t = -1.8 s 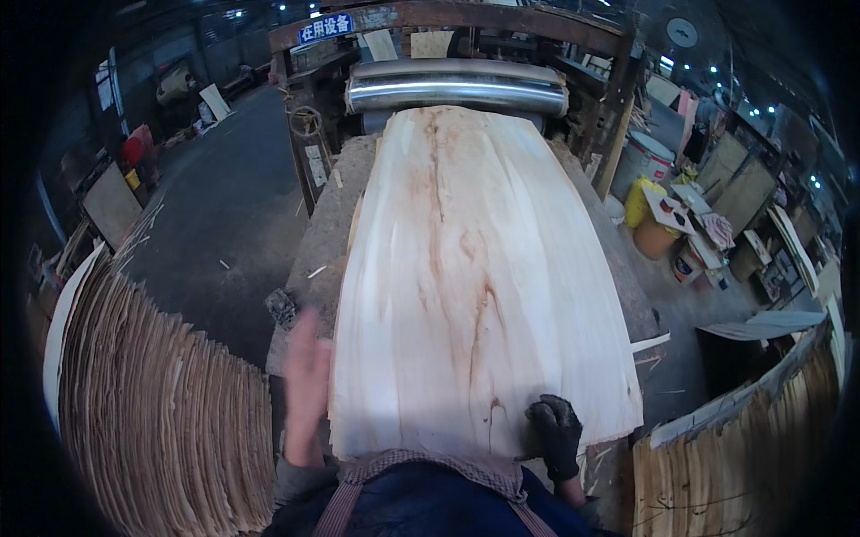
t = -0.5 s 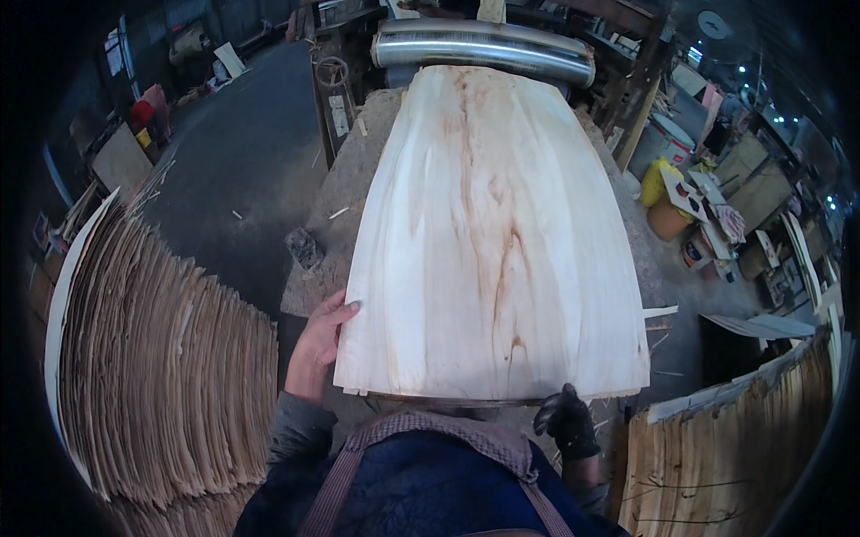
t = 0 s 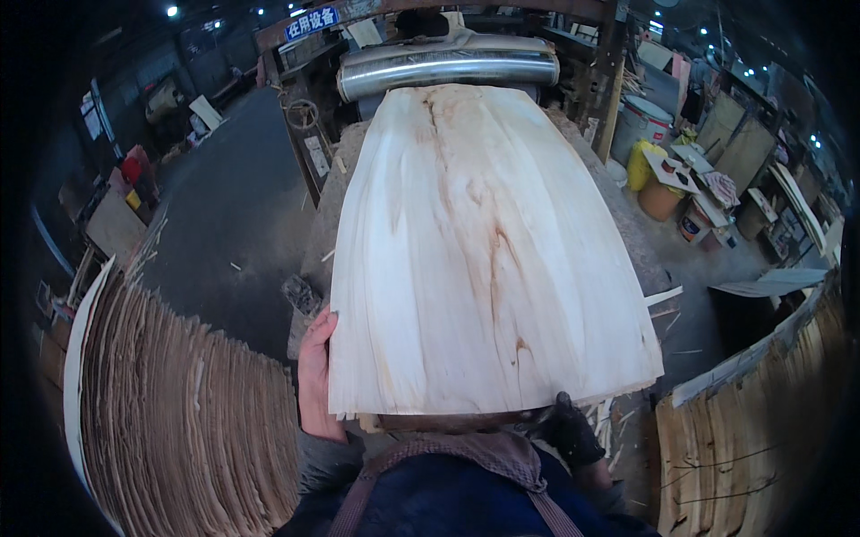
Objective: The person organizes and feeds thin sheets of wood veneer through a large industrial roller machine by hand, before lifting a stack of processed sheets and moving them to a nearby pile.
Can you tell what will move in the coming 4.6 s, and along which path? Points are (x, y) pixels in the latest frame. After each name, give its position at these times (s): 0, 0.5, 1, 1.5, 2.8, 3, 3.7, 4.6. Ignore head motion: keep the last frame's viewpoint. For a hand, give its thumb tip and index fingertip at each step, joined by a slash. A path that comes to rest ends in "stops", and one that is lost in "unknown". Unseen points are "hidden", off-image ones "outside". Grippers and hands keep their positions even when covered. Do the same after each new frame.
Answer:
pale veneer sheet with brown streaks: (481, 235) (482, 209) (484, 201) (485, 201) (483, 207) (482, 206) (484, 202) (477, 204)
left hand: (336, 315)/(348, 297) (342, 310)/(346, 300) (382, 353)/(368, 334) stops
right hand: (566, 394)/(536, 416) (554, 328)/(544, 330) (531, 355)/(529, 332) (533, 352)/(529, 334) (533, 354)/(529, 332) (535, 356)/(532, 333) stops

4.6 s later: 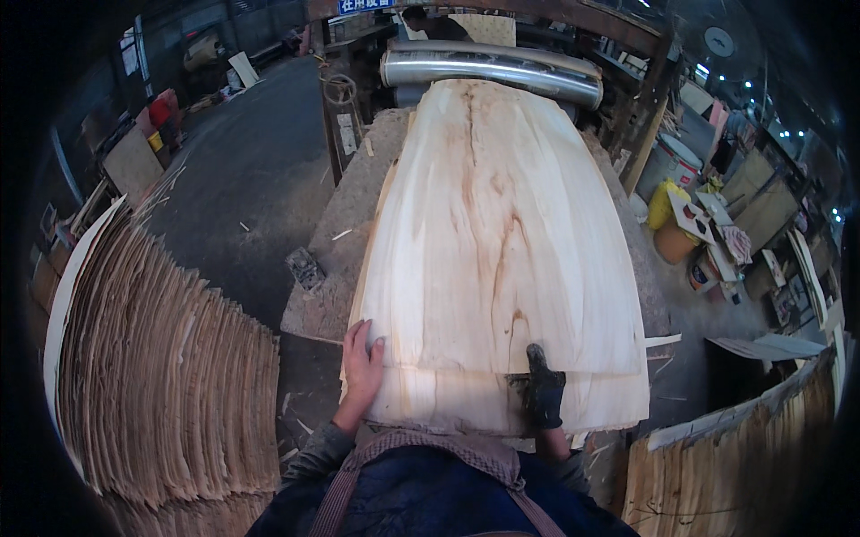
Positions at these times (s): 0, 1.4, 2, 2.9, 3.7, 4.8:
pale veneer sheet with brown streaks: (500, 215) (489, 215) (492, 214) (503, 216) (496, 191) (485, 136)
left hand: (378, 343)/(368, 324) outside outside/(475, 530) (375, 371)/(367, 344) (363, 372)/(358, 359) (369, 365)/(361, 347)
right hand: (533, 375)/(531, 347) (536, 356)/(537, 342) (535, 360)/(539, 341) (527, 373)/(529, 346) (589, 268)/(580, 259) (505, 178)/(502, 178)

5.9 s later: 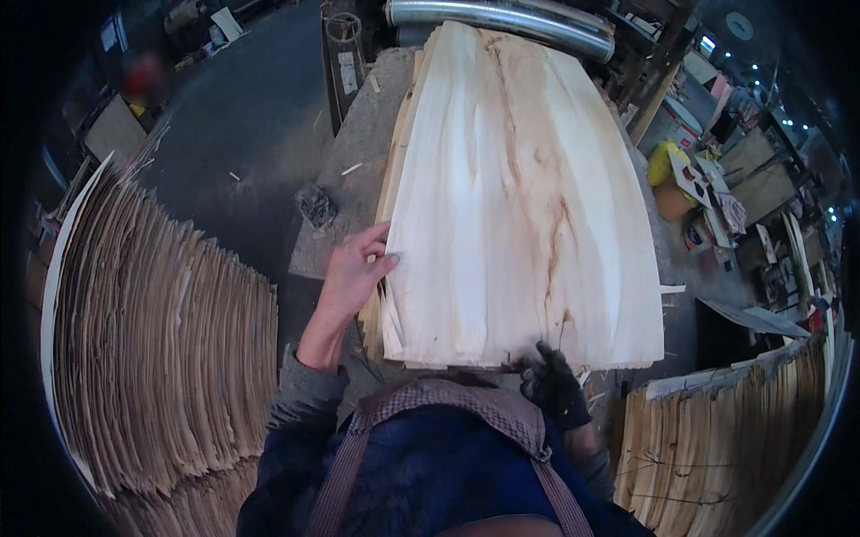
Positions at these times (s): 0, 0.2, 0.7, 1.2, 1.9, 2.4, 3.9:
pale veneer sheet with brown streaks: (517, 195) (506, 205) (494, 218) (506, 201) (543, 142) (516, 79) hidden
pale veneer sheet with brown streaks: hidden hidden hidden hidden hidden (496, 223) (535, 181)
left hand: (389, 261)/(389, 224) (390, 273)/(384, 216) (399, 282)/(396, 223) (398, 302)/(391, 236) (409, 225)/(387, 174) (395, 304)/(378, 279) (406, 264)/(394, 195)
right hand: (555, 355)/(535, 350) (554, 352)/(536, 350) (540, 360)/(521, 362) (550, 353)/(540, 369) (616, 270)/(602, 248) (526, 121)/(518, 121) (622, 338)/(621, 320)

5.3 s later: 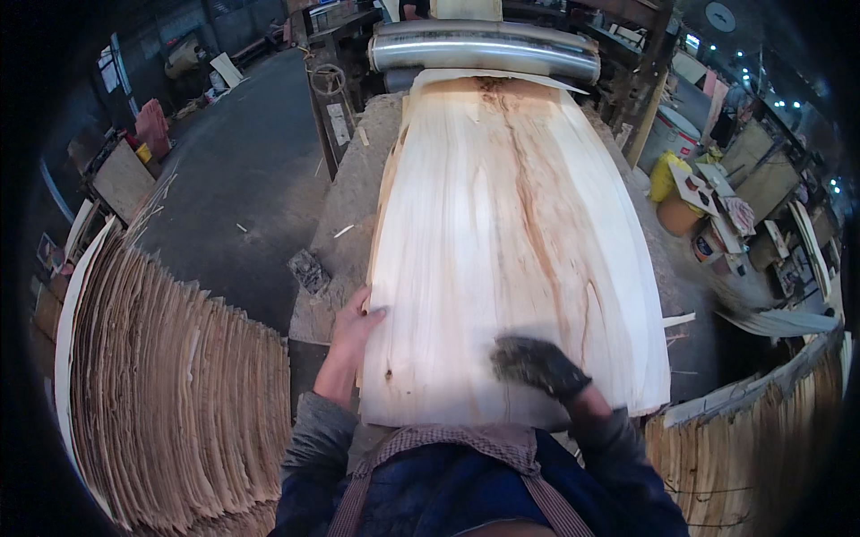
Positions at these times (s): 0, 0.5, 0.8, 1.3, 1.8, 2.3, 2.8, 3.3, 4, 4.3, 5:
pale veneer sheet with a long reddish streak: (504, 242) (467, 264) (502, 170) (491, 107) (481, 72) hidden hidden hidden hidden hidden hidden
veneer sheet with large brown knots: hidden hidden (486, 329) (486, 329) (500, 238) (507, 251) (585, 278) (576, 279) (505, 266) (507, 239) (516, 244)
small brown bark scrap: hidden hidden hidden hidden (580, 154) (580, 154) (580, 154) (580, 154) (580, 154) (580, 154) (570, 238)
left hand: (384, 314)/(381, 290) (365, 244)/(367, 213) (343, 201)/(359, 186) (386, 323)/(369, 306) (375, 306)/(377, 275) (367, 269)/(374, 238) (583, 228)/(590, 180) (457, 252)/(488, 158) (364, 315)/(370, 285) (362, 316)/(365, 285) (358, 316)/(358, 285)
right hand: (523, 341)/(502, 337) (615, 381)/(597, 367) (620, 250)/(612, 236) (521, 148)/(516, 146) (537, 378)/(514, 376) (576, 393)/(568, 384) (536, 400)/(516, 389) (546, 420)/(528, 405) (601, 442)/(582, 433) (572, 194)/(584, 175) (589, 250)/(590, 242)

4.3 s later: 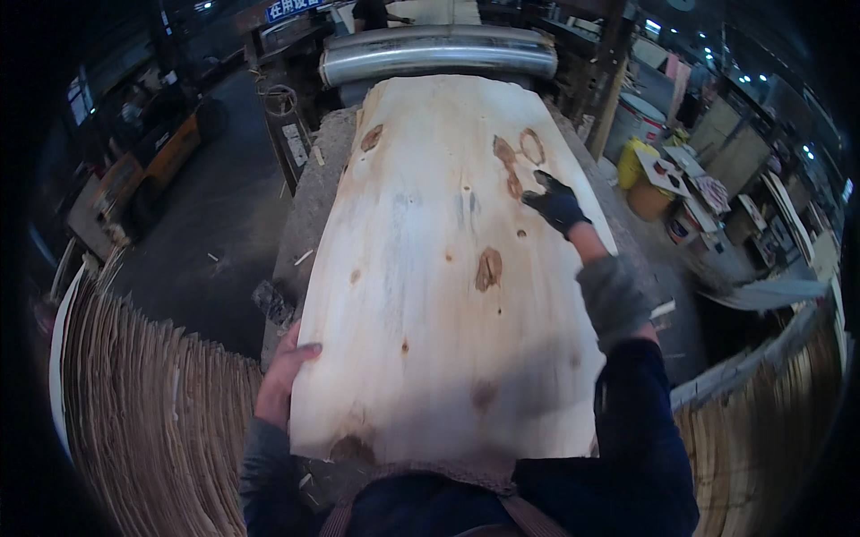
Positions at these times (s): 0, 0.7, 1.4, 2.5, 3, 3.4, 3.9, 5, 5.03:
veneer sheet with large brown knots: (450, 262) (464, 263) (474, 354) (452, 114) (417, 87) hidden hidden hidden hidden
small brown bark scrap: (513, 183) (523, 248) hidden hidden hidden hidden hidden hidden hidden
veneer sheet with wavy grain and dark cracks: (377, 264) (377, 264) (377, 264) (377, 264) (439, 270) (441, 297) (458, 292) (466, 157) (468, 152)
left hand: (320, 352)/(320, 319) (316, 351)/(313, 320) (315, 348)/(316, 321) (360, 359)/(342, 339) (354, 344)/(349, 319) (344, 328)/(337, 294) (367, 331)/(367, 327) (330, 221)/(325, 207) (330, 226)/(324, 213)
right hand: (523, 199)/(535, 177) (548, 254)/(548, 246) (552, 464)/(541, 457) (487, 159)/(483, 161) (506, 392)/(491, 384) (551, 433)/(546, 440) (538, 428)/(522, 430) (504, 230)/(501, 226) (501, 223)/(497, 220)

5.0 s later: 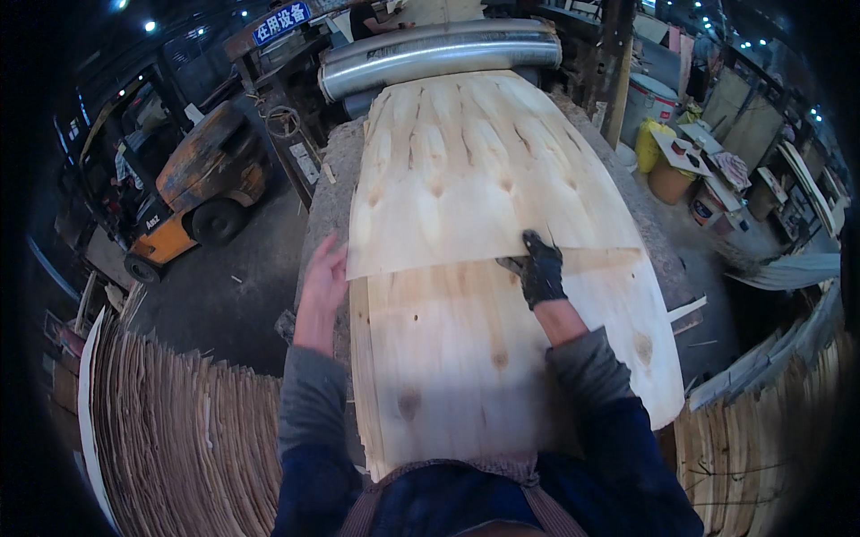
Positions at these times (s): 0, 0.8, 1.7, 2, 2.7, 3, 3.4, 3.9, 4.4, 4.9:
veneer sheet with wavy grain and dark cracks: (481, 164) (436, 95) hidden hidden hidden hidden hidden hidden hidden hidden
pale veneer sheet with small knots: (484, 352) (497, 267) (487, 253) (537, 198) (555, 228) (535, 237) (482, 150) (423, 271) (401, 234) (451, 249)
left hand: (345, 253)/(339, 238) (374, 352)/(376, 334) (395, 330)/(390, 315) (482, 250)/(458, 196) (452, 337)/(455, 267) (447, 247)/(466, 242) (570, 495)/(596, 470) (236, 499)/(230, 488) (355, 385)/(360, 368) (350, 418)/(359, 408)
right hand: (524, 234)/(520, 231) (528, 405)/(506, 403) (620, 404)/(585, 410) (615, 418)/(610, 418) (671, 400)/(661, 383) (662, 400)/(655, 387) (725, 325)/(705, 302) (560, 252)/(531, 236) (520, 248)/(468, 251) (582, 340)/(596, 327)

